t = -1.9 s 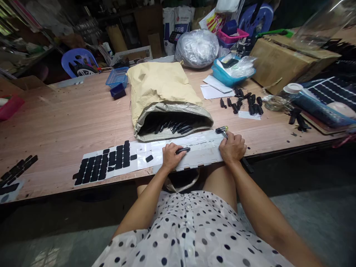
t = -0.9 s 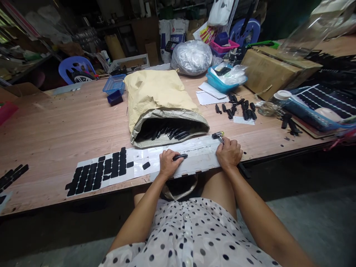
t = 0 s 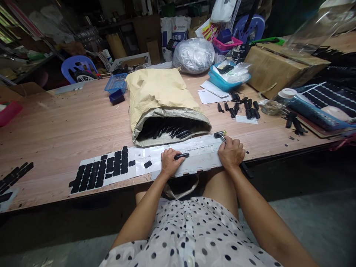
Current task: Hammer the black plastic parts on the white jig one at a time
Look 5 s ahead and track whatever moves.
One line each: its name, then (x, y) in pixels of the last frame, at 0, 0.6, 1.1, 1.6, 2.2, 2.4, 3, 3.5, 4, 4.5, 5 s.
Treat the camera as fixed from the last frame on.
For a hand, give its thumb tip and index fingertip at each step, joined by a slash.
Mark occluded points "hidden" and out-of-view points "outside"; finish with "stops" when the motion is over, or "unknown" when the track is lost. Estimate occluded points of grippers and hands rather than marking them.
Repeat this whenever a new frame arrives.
small hammer with black handle: (225, 140) (225, 140) (209, 148) (193, 156) (194, 156) (199, 154) (223, 143) stops
long black plastic part: (181, 156) (182, 156) (183, 155) (184, 155) (184, 155) (184, 155) (182, 155) (183, 158) (182, 188) hidden hidden
long black plastic part: hidden hidden hidden hidden hidden hidden hidden hidden hidden (159, 136) (170, 142)
left hand: (183, 158)/(182, 155) (183, 158)/(182, 156) (184, 158)/(183, 156) (185, 158)/(184, 155) (185, 158)/(185, 156) (184, 158)/(184, 156) (180, 158)/(182, 155) (181, 159)/(182, 165) (182, 184)/(181, 194) (159, 140)/(159, 139) (169, 147)/(167, 145)
right hand: (223, 143)/(223, 138) (223, 143)/(223, 139) (210, 150)/(208, 143) (196, 158)/(188, 150) (197, 160)/(190, 152) (201, 158)/(193, 149) (223, 147)/(220, 140) (222, 146)/(220, 140) stops

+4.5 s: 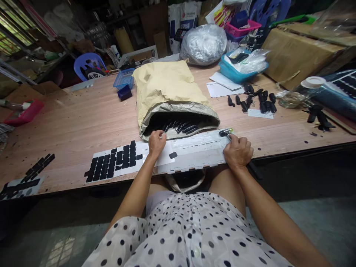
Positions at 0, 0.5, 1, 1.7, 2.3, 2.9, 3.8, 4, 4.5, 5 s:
small hammer with black handle: (230, 138) (229, 137) (231, 137) (196, 150) (197, 152) (240, 132) (242, 132) (242, 132) (239, 132) (238, 132)
long black plastic part: (165, 131) (176, 137) (186, 148) (187, 149) (187, 149) (187, 148) hidden hidden hidden hidden
long black plastic part: hidden hidden hidden hidden hidden hidden hidden hidden (188, 126) (188, 144)
left hand: (165, 135)/(165, 133) (175, 141)/(173, 140) (184, 152)/(185, 146) (186, 152)/(187, 149) (186, 152)/(187, 149) (183, 148)/(185, 150) outside unknown
right hand: (229, 142)/(228, 136) (228, 142)/(227, 136) (232, 141)/(229, 135) (198, 153)/(190, 146) (199, 154)/(193, 148) (240, 135)/(238, 129) (239, 136)/(240, 129) (240, 136)/(240, 129) (238, 136)/(238, 130) (237, 136)/(237, 130)

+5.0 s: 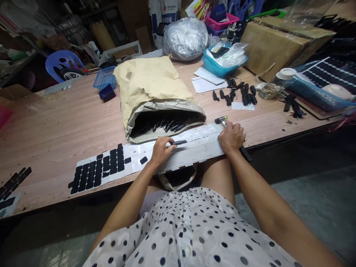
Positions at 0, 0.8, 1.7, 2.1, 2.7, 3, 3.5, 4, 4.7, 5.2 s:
small hammer with black handle: (225, 126) (186, 152) (224, 127) (230, 125) (229, 126) (227, 126) (228, 126) (234, 126) (184, 153) (194, 144)
long black plastic part: (178, 142) (177, 149) (180, 148) (181, 151) hidden hidden hidden hidden hidden hidden
long black plastic part: hidden hidden hidden hidden hidden (179, 126) (176, 136) (179, 146) stops
left hand: (174, 143)/(174, 142) (178, 152)/(178, 149) (178, 150)/(179, 149) (177, 153)/(179, 153) (186, 174)/(187, 170) (178, 124)/(179, 123) (172, 138)/(174, 136) (176, 148)/(176, 147) stops
right hand: (224, 130)/(224, 124) (189, 155)/(181, 147) (224, 133)/(219, 124) (229, 129)/(227, 123) (227, 128)/(226, 123) (226, 129)/(225, 123) (227, 129)/(226, 123) (234, 130)/(232, 128) (187, 156)/(178, 148) (197, 148)/(190, 139)

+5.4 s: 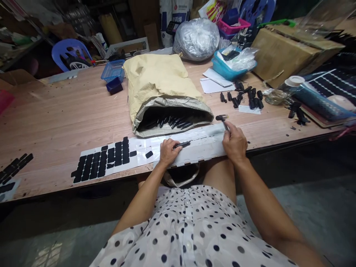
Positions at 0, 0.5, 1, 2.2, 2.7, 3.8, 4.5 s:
small hammer with black handle: (227, 128) (232, 126) (231, 126) (230, 126) (234, 125) (191, 149) (233, 126)
long black plastic part: hidden hidden hidden (181, 126) (178, 147) (181, 147) (181, 150)
left hand: (179, 146)/(180, 145) (178, 146)/(180, 147) (181, 179)/(182, 173) (180, 130)/(181, 129) (178, 148)/(180, 145) (181, 149)/(182, 146) (183, 153)/(184, 151)
right hand: (225, 132)/(222, 123) (231, 129)/(230, 124) (230, 130)/(228, 125) (228, 129)/(228, 124) (232, 130)/(231, 122) (194, 152)/(187, 144) (231, 131)/(229, 125)

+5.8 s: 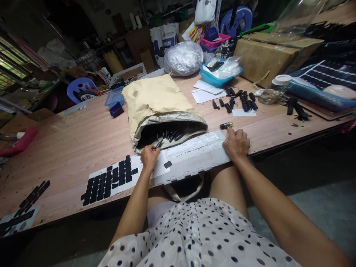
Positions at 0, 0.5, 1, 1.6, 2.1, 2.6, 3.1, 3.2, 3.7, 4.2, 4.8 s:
small hammer with black handle: (230, 131) (232, 131) (204, 149) (189, 160) (200, 150) (229, 133) (228, 132) (227, 132) (227, 132) stops
long black plastic part: (158, 145) (179, 154) (182, 155) (183, 156) (183, 156) (182, 157) (195, 189) (197, 191) hidden hidden hidden
long black plastic part: hidden hidden hidden hidden hidden hidden hidden hidden (174, 141) (178, 140) (183, 157)
left hand: (160, 148)/(159, 149) (177, 158)/(178, 156) (181, 159)/(181, 156) (182, 159)/(182, 158) (181, 159)/(181, 157) (180, 160)/(180, 158) (192, 188)/(193, 185) (192, 193)/(195, 190) (177, 143)/(178, 141) (178, 144)/(177, 143) (180, 160)/(181, 158)
right hand: (228, 135)/(227, 130) (229, 136)/(227, 130) (205, 153)/(200, 146) (192, 164)/(183, 157) (202, 154)/(194, 146) (229, 135)/(226, 130) (226, 135)/(225, 130) (226, 135)/(225, 130) (225, 135)/(223, 131) (224, 136)/(223, 131) (223, 140)/(220, 133)

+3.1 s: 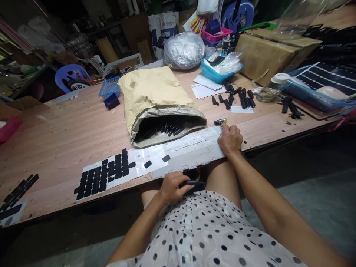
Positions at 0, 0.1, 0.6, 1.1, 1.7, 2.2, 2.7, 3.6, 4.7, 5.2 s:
small hammer with black handle: (224, 128) (224, 128) (223, 129) (222, 129) (222, 131) (187, 152) (188, 154) (223, 129) stops
long black plastic part: hidden hidden (171, 136) (176, 135) (179, 152) (178, 152) (179, 151) (191, 174) hidden hidden
left hand: (188, 182)/(189, 180) (188, 187)/(190, 184) (174, 138)/(175, 137) (175, 139)/(174, 138) (177, 155)/(177, 153) (178, 154)/(180, 150) (178, 154)/(179, 151) (186, 175)/(188, 172) (178, 131)/(178, 130) (176, 136)/(175, 139)
right hand: (222, 131)/(221, 127) (222, 131)/(221, 127) (221, 131)/(220, 128) (220, 132)/(219, 127) (220, 136)/(217, 129) (189, 157)/(181, 150) (191, 156)/(183, 150) (221, 132)/(222, 127) stops

